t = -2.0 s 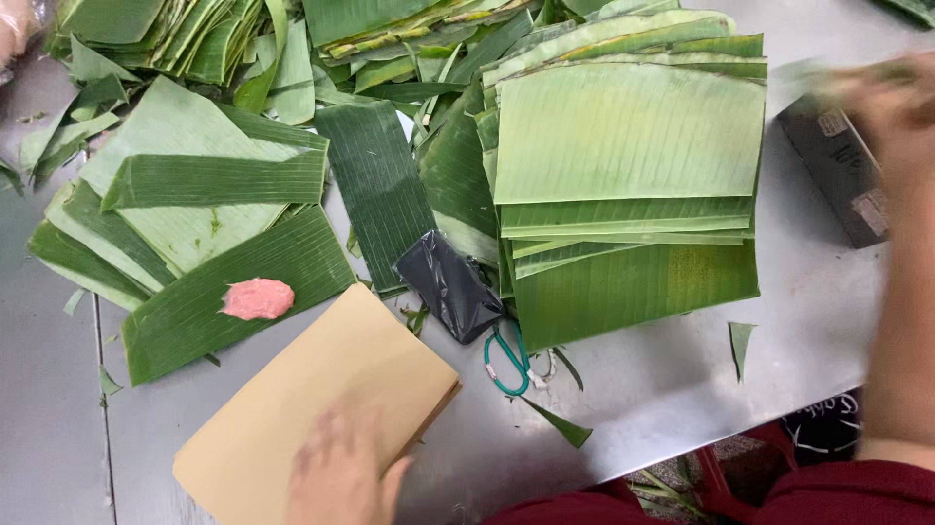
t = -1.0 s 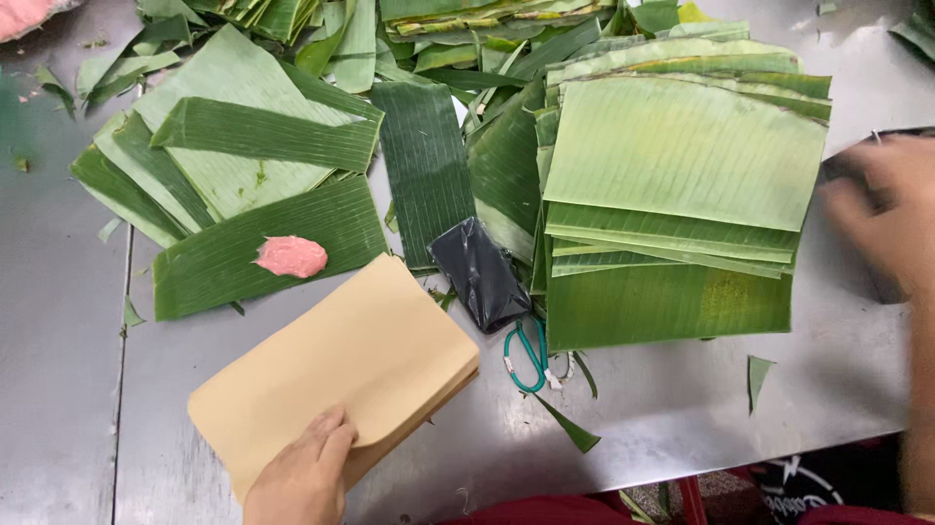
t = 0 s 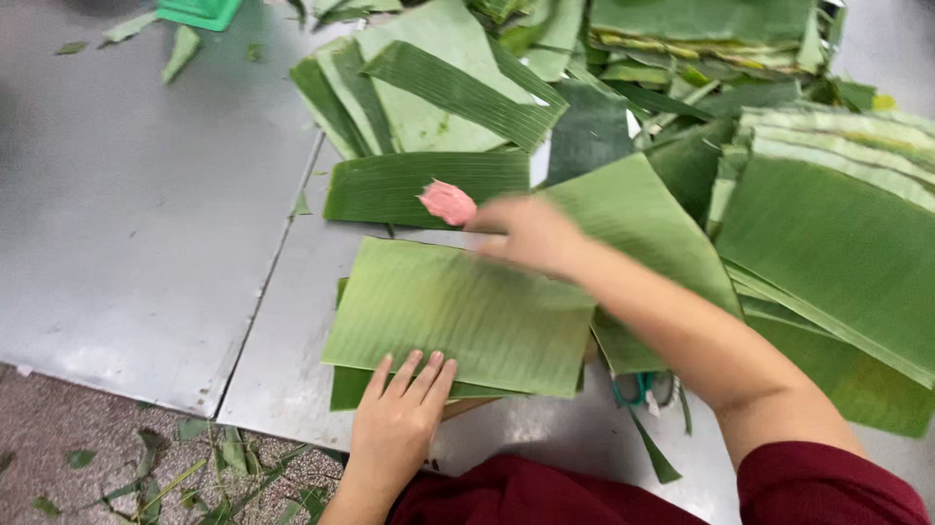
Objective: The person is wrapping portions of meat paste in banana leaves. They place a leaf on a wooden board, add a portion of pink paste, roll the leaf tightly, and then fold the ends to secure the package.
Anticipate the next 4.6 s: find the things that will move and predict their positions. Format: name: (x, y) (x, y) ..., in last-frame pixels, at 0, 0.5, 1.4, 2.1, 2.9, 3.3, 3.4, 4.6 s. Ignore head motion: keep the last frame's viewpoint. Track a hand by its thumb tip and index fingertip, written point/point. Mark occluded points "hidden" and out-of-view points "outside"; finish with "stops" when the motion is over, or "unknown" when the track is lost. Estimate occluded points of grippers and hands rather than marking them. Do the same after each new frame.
brown paper sheet: (487, 277) (508, 250) hidden hidden (463, 360) (481, 389) (474, 384) (437, 317)
light green banana leaf: (460, 314) (435, 330) (444, 367) (446, 382) hidden hidden hidden hidden
dark green banana leaf: (358, 388) (549, 290) (578, 356) (573, 352) (482, 279) (475, 295) (481, 291) hidden
long dark banana leaf: (416, 190) (430, 192) (291, 225) (359, 288) (462, 322) (469, 338) (468, 338) hidden
pale banana leaf: (438, 36) (438, 36) (360, 132) (266, 200) hidden hidden hidden hidden
pink meat paste portion: (447, 203) (447, 203) (391, 265) (399, 306) hidden hidden hidden hidden
left hand: (436, 396)/(447, 353) (432, 413)/(419, 383) (436, 411)/(423, 368) (417, 405)/(414, 381) (430, 349)/(408, 331) (457, 413)/(462, 389) (428, 415)/(428, 398) (380, 375)/(369, 362)
right hand: (481, 261)/(481, 239) (517, 184)/(530, 156) (529, 172)/(524, 159) (512, 228)/(497, 218) (510, 344)/(495, 316) (506, 395)/(486, 371) (512, 379)/(493, 359) (465, 322)/(461, 276)

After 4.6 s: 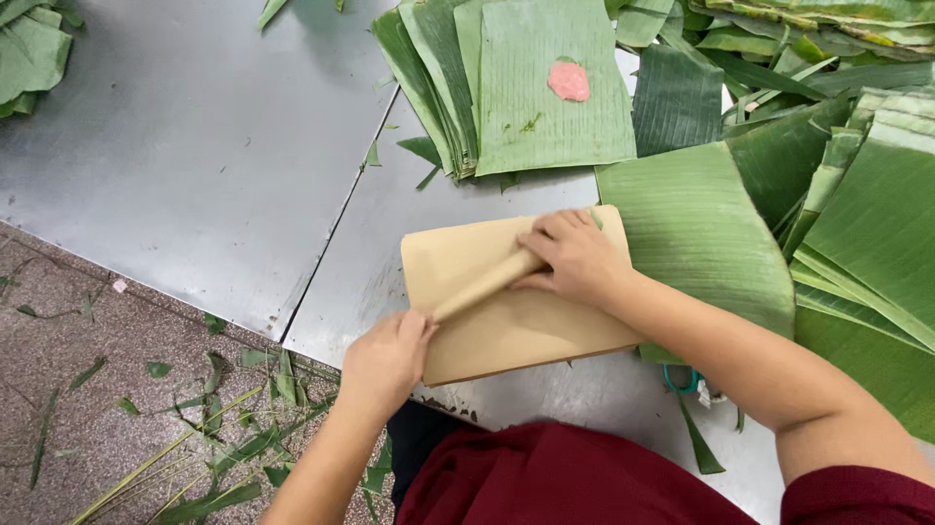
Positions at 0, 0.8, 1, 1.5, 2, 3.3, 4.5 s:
brown paper sheet: (489, 281) (486, 249) (498, 248) (528, 301) (630, 309) hidden hidden
brown paper sheet: (526, 324) (526, 324) (526, 324) (526, 324) (526, 324) (526, 324) (597, 305)
green banana leaf: (698, 233) (698, 233) (698, 233) (698, 233) (698, 233) (698, 233) (503, 258)
left hand: (429, 326)/(421, 311) (413, 265)/(411, 259) (416, 276)/(415, 262) (461, 294)/(466, 284) (599, 331)/(604, 283) (520, 348)/(518, 325) (492, 362)/(511, 303)
right hand: (518, 287)/(521, 241) (544, 248)/(537, 198) (572, 219)/(566, 184) (588, 287)/(594, 209) (708, 263)/(671, 259) unknown

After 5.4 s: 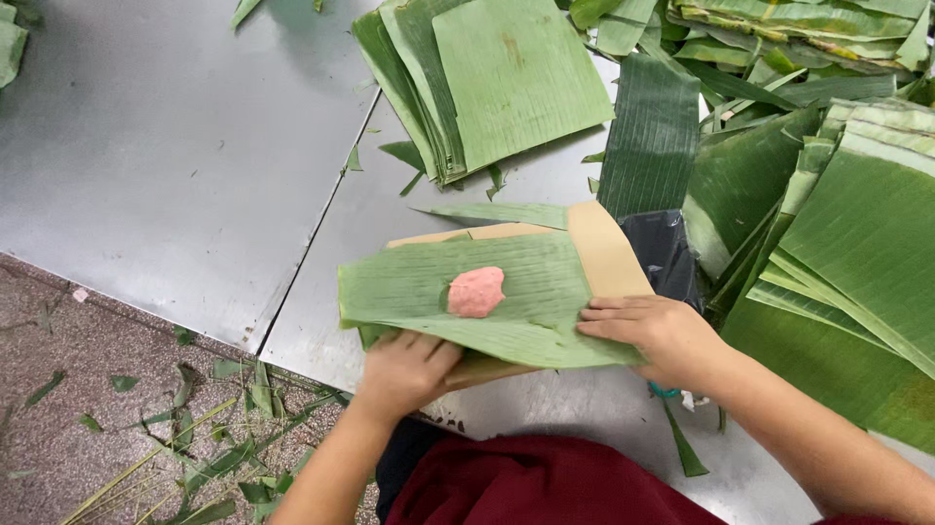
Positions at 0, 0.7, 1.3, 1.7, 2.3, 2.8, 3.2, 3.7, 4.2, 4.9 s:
brown paper sheet: (606, 262) (606, 262) (606, 262) (606, 262) (502, 328) (493, 338) (494, 317) (493, 281) (485, 305) (513, 305)
green banana leaf: (438, 241) (418, 259) (416, 252) (421, 252) (502, 279) (469, 297) (459, 291) hidden hidden hidden
pale square banana leaf: (482, 299) (497, 325) (495, 324) (498, 320) (563, 260) (551, 272) (543, 272) hidden hidden hidden
pink meat paste portion: (476, 292) (487, 307) (487, 307) (487, 307) hidden hidden hidden hidden hidden hidden
left hand: (454, 355)/(461, 331) (427, 393)/(445, 344) (429, 379)/(443, 349) (436, 377)/(441, 364) (471, 337)/(471, 319) (444, 346)/(428, 333) (432, 342)/(433, 325) (431, 317)/(434, 299) (415, 333)/(418, 316) (432, 312)/(433, 304)
right hand: (627, 357)/(579, 325) (550, 277)/(554, 233) (575, 267)/(579, 236) (622, 324)/(629, 268) (517, 361)/(514, 308) (562, 335)/(546, 318) (537, 320)/(543, 291) (531, 289)/(538, 247) (531, 315)/(527, 281) (593, 286)/(582, 236)

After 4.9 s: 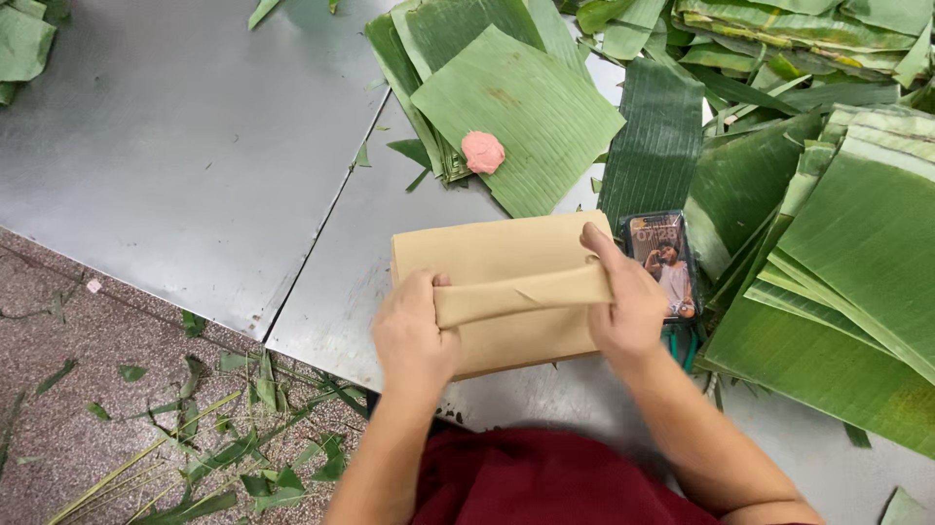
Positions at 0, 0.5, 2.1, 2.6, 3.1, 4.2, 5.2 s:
brown paper sheet: (522, 296) (574, 309) hidden hidden hidden hidden hidden
banana leaf with brown mark: (519, 120) (519, 120) (519, 120) (519, 120) (519, 120) (524, 126) (467, 302)
pink meat paste portion: (482, 152) (482, 152) (482, 152) (482, 152) (482, 152) (482, 152) (502, 339)
dark green banana leaf: (869, 248) (869, 248) (869, 248) outside outside (497, 307) (487, 395)
left hand: (441, 298)/(443, 290) (521, 302)/(516, 275) (508, 369)/(514, 329) (502, 370)/(513, 335) (490, 375)/(499, 353) (476, 367)/(483, 348) (436, 393)/(433, 367)
right hand: (602, 280)/(594, 229) (633, 285)/(630, 242) outside (928, 330)/outside outside (545, 205)/(589, 144) (564, 261)/(556, 249)

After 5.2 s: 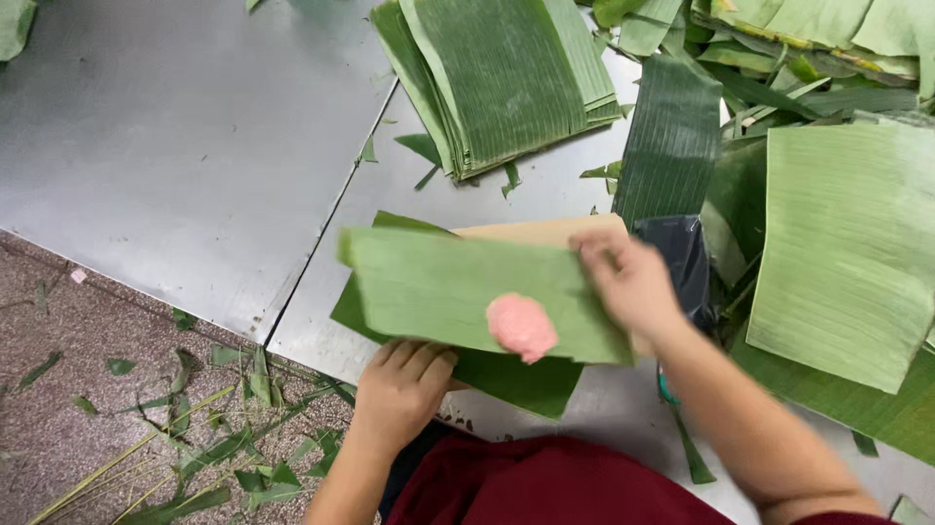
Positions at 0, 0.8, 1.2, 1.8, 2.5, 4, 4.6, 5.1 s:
brown paper sheet: (541, 230) (504, 332) (511, 348) (507, 312) (498, 306) (622, 295) (740, 376) hidden
banana leaf with brown mark: (482, 292) (530, 279) (493, 303) (520, 277) hidden hidden hidden hidden
left hand: (453, 383)/(450, 356) (476, 308)/(456, 278) (459, 364)/(476, 336) (463, 326)/(457, 315) (448, 324)/(440, 313) (574, 324)/(531, 240) (652, 411)/(675, 384) (506, 378)/(528, 324)
right hand: (582, 250)/(573, 238) (544, 342)/(535, 312) (547, 354)/(544, 328) (553, 311)/(547, 295) (539, 304)/(534, 267) (639, 271)/(680, 216) (708, 412)/(685, 347) unknown

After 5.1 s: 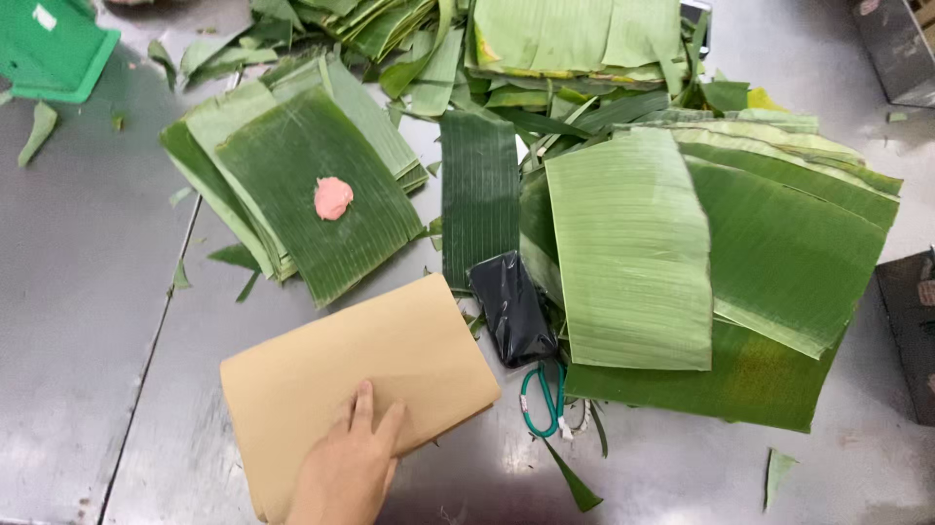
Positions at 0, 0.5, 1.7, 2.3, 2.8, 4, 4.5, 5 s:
brown paper sheet: (358, 372) (358, 372) (445, 348) (448, 320) (355, 429) (345, 375) (342, 394) (337, 364)
light green banana leaf: (631, 251) (631, 251) (308, 399) (228, 455) hidden hidden hidden hidden
dark ribbed banana leaf: (318, 193) (318, 193) (308, 188) (304, 420) (351, 369) (353, 353) (257, 405) (147, 463)
pink meat paste portion: (333, 197) (333, 197) (333, 197) (351, 405) hidden hidden hidden hidden
left hand: (387, 466)/(397, 400) (389, 464)/(365, 439) (351, 481)/(350, 450) (329, 480)/(302, 439) (314, 409)/(279, 378) (268, 420)/(269, 406) (292, 455)/(273, 447) (262, 401)/(253, 379)

